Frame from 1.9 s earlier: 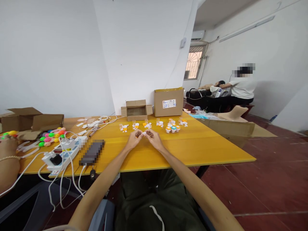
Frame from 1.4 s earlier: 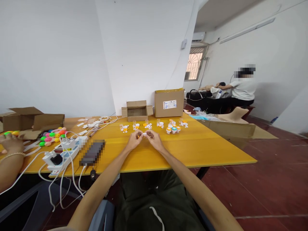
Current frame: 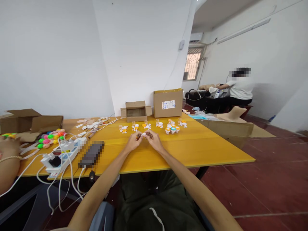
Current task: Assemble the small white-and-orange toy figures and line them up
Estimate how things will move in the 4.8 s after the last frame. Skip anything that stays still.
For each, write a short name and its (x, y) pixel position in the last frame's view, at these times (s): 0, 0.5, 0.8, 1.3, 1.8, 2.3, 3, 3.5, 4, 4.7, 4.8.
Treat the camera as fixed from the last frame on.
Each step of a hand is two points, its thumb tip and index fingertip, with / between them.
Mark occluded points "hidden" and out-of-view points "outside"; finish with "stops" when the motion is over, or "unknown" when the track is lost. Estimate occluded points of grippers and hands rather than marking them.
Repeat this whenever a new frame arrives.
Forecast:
left hand: (143, 137)/(143, 138) (143, 137)/(143, 138) (143, 137)/(143, 138) (143, 136)/(143, 138) (140, 136)/(142, 133) (140, 140)/(139, 135) (145, 145)/(145, 138) stops
right hand: (143, 135)/(143, 136) (143, 136)/(143, 136) (143, 136)/(143, 136) (143, 135)/(142, 136) (146, 133)/(145, 133) (147, 132)/(145, 132) (142, 138)/(139, 139) stops

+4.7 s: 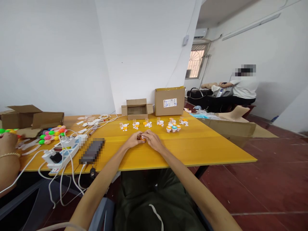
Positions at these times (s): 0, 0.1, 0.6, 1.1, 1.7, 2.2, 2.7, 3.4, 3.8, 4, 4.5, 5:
small orange and clear toy piece: (142, 139) (142, 139) hidden hidden hidden hidden (141, 139) (142, 138) (140, 137) (140, 135) (140, 132) (138, 138)
left hand: (146, 143)/(145, 137) (146, 142)/(145, 138) (146, 143)/(144, 138) (146, 143)/(144, 138) (147, 142)/(144, 139) (146, 142)/(145, 138) (146, 142)/(144, 135) (145, 140)/(143, 138) (145, 140)/(144, 136) (144, 139)/(142, 133) (143, 134)/(143, 134) (142, 129)/(141, 137)
right hand: (142, 136)/(139, 138) (142, 137)/(139, 138) (142, 137)/(140, 138) (142, 137)/(141, 138) (142, 137)/(141, 138) (141, 137)/(142, 138) (147, 133)/(144, 130) (145, 133)/(141, 129) (143, 135)/(140, 133) (142, 135)/(142, 133) stops

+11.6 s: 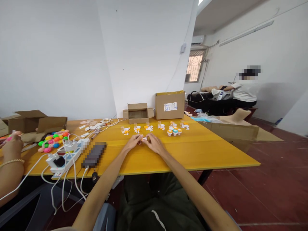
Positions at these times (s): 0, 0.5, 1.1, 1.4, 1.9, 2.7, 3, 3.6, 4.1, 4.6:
small orange and clear toy piece: (140, 143) (140, 143) (140, 143) (141, 143) (142, 142) (144, 140) stops

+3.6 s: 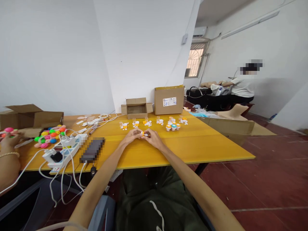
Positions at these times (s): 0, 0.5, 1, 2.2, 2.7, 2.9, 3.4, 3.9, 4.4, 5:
small white toy piece: (145, 135) (145, 134) (145, 135) (145, 135) (145, 135) (145, 135) (145, 135) (145, 135) (144, 133) (169, 132)
small orange and clear toy piece: (143, 135) (142, 134) (143, 135) (143, 135) (143, 134) (143, 134) (143, 134) (143, 135) (144, 134) (169, 134)
right hand: (141, 136)/(142, 136) (141, 137)/(142, 135) (142, 136)/(142, 135) (142, 136)/(143, 136) (141, 136)/(143, 135) (141, 137)/(142, 135) (142, 136)/(142, 136) (141, 137)/(142, 136) (144, 137)/(141, 132) (167, 136)/(166, 131)

